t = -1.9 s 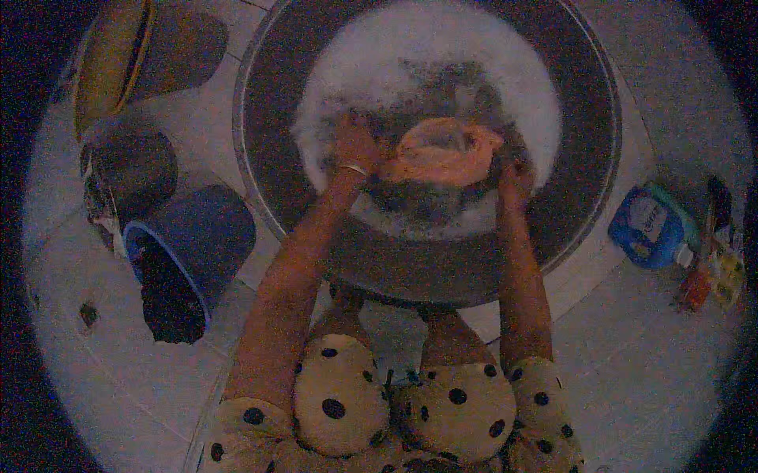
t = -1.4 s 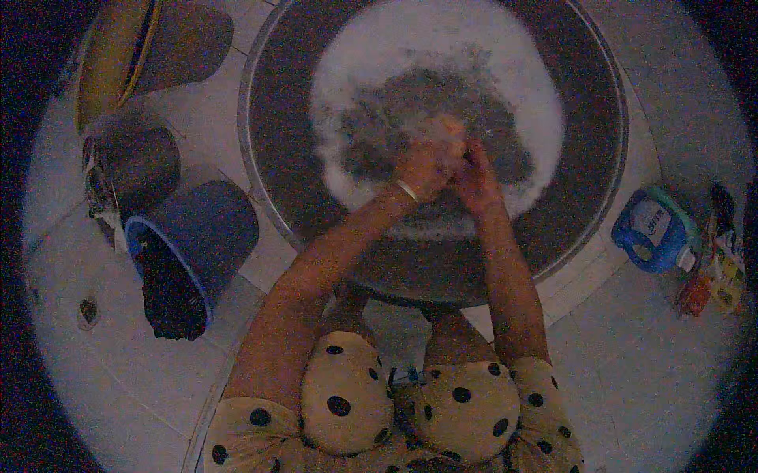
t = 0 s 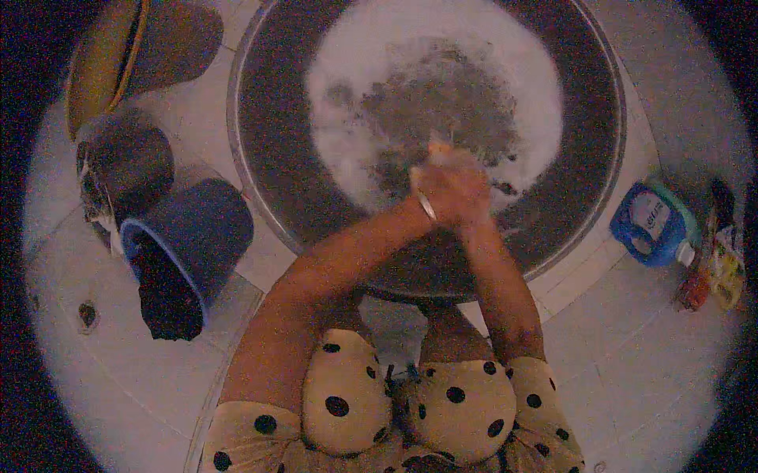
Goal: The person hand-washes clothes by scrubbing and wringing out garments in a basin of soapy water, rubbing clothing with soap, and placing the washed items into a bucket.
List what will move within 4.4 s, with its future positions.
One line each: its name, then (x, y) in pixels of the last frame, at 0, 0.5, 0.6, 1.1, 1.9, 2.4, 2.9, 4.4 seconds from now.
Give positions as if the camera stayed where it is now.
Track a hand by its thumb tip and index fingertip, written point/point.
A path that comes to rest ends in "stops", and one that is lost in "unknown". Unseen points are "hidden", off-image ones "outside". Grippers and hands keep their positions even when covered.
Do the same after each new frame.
peach-orange garment: (439, 149) (419, 131) (411, 142) (399, 136) (371, 125) (381, 131) (384, 137) (434, 139)
left hand: (482, 199)/(485, 181) (396, 156)/(396, 136) (387, 151)/(388, 132) (456, 183)/(454, 163) (411, 153)/(408, 120) (365, 128)/(362, 109) (366, 136)/(358, 117) (433, 148)/(429, 122)
right hand: (442, 165)/(429, 159) (449, 139)/(441, 136) (467, 149)/(454, 145) (425, 146)/(410, 141) (405, 122)/(391, 111) (426, 132)/(423, 125) (400, 147)/(402, 135) (428, 127)/(402, 124)

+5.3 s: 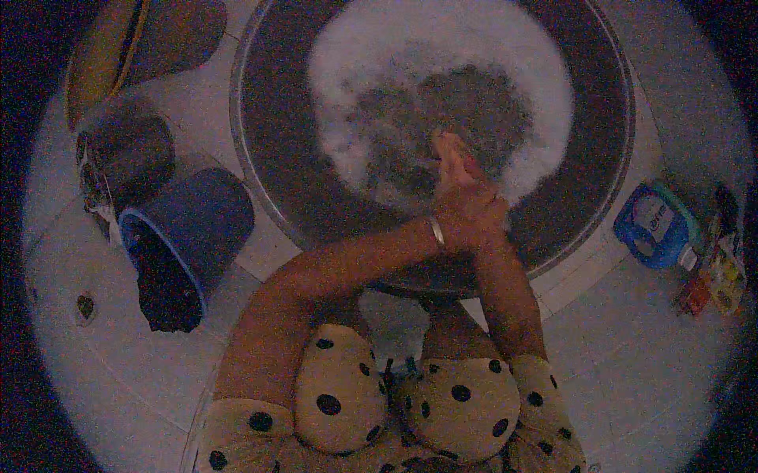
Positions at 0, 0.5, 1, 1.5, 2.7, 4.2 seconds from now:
peach-orange garment: (452, 154) (411, 150) (450, 162) (458, 157) (438, 159) (467, 159)
left hand: (484, 197)/(484, 173) (405, 129)/(390, 122) (428, 145)/(421, 130) (421, 147)/(422, 133) (464, 147)/(455, 141) (494, 202)/(498, 184)
right hand: (460, 150)/(441, 144) (451, 145)/(462, 133) (487, 142)/(480, 142) (452, 144)/(434, 143) (456, 149)/(440, 142) (471, 148)/(453, 140)

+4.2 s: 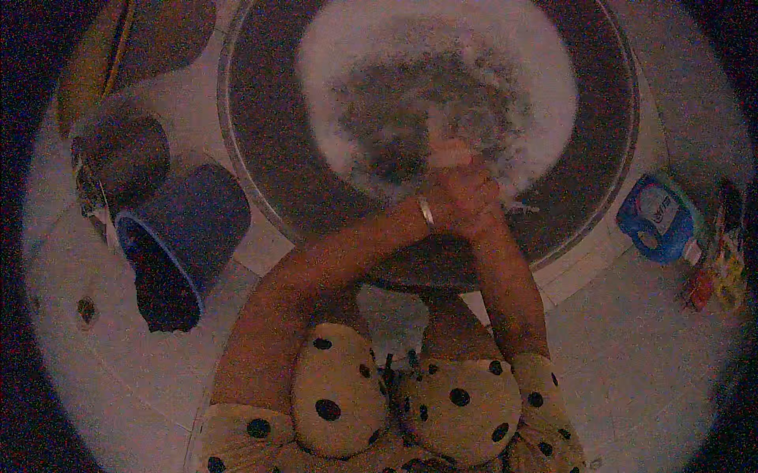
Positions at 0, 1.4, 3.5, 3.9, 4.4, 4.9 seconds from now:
peach-orange garment: (450, 151) (413, 93) (419, 117) (400, 120) (388, 153) (313, 172)
left hand: (481, 196)/(486, 178) (425, 141)/(434, 104) (425, 105)/(428, 123) (403, 105)/(399, 130) (387, 140)/(385, 155) (352, 45)/(361, 63)
right hand: (453, 139)/(434, 131) (469, 149)/(461, 146) (377, 177)/(371, 181) (376, 168)/(384, 151) (380, 195)/(384, 181) (377, 123)/(395, 92)

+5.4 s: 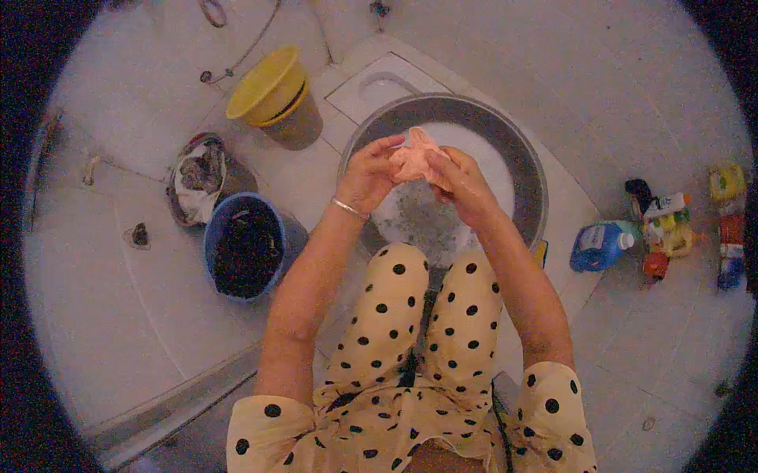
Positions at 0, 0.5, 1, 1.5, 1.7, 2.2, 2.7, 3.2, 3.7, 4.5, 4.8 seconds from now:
peach-orange garment: (417, 158) (483, 202) (465, 200) (370, 287) (328, 289) (265, 250) (286, 243) (65, 276) stops
small dark navy garment: (638, 194) (638, 194) (638, 194) (638, 194) (638, 194) (638, 194) (638, 194) (638, 194) (638, 194) (609, 230) (426, 263)
left hand: (393, 153)/(403, 134) (433, 173)/(439, 159) (397, 181)/(401, 172) (345, 236)/(355, 231) (296, 258)/(304, 252) (287, 247)/(262, 233) (301, 246)/(281, 233) (363, 219)/(364, 203) (376, 271)/(407, 243) (590, 231)/(580, 252) (439, 234)/(429, 238)
right hand: (430, 150)/(425, 157) (492, 150)/(478, 154) (492, 159)/(483, 161) (367, 242)/(369, 236) (341, 247)/(341, 237) (299, 261)/(286, 238) (313, 257)/(305, 247) (364, 196)/(373, 194) (401, 242)/(415, 247) (610, 280)/(631, 261) (451, 276)/(455, 261)

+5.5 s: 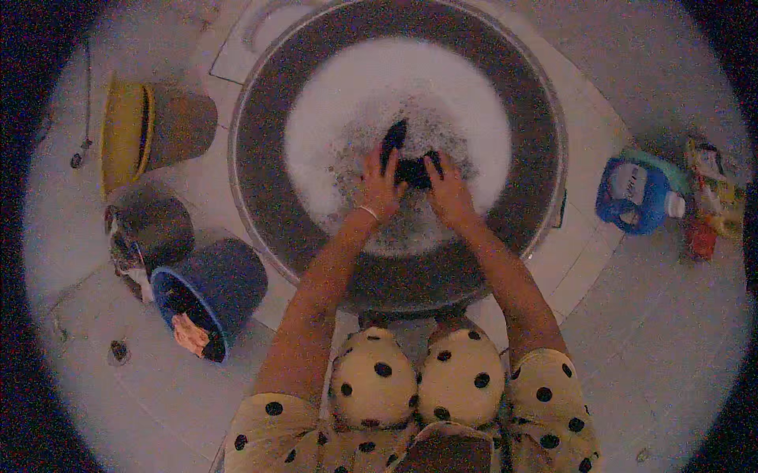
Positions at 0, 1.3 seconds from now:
left hand: (412, 180)/(402, 150) (365, 164)/(356, 149)

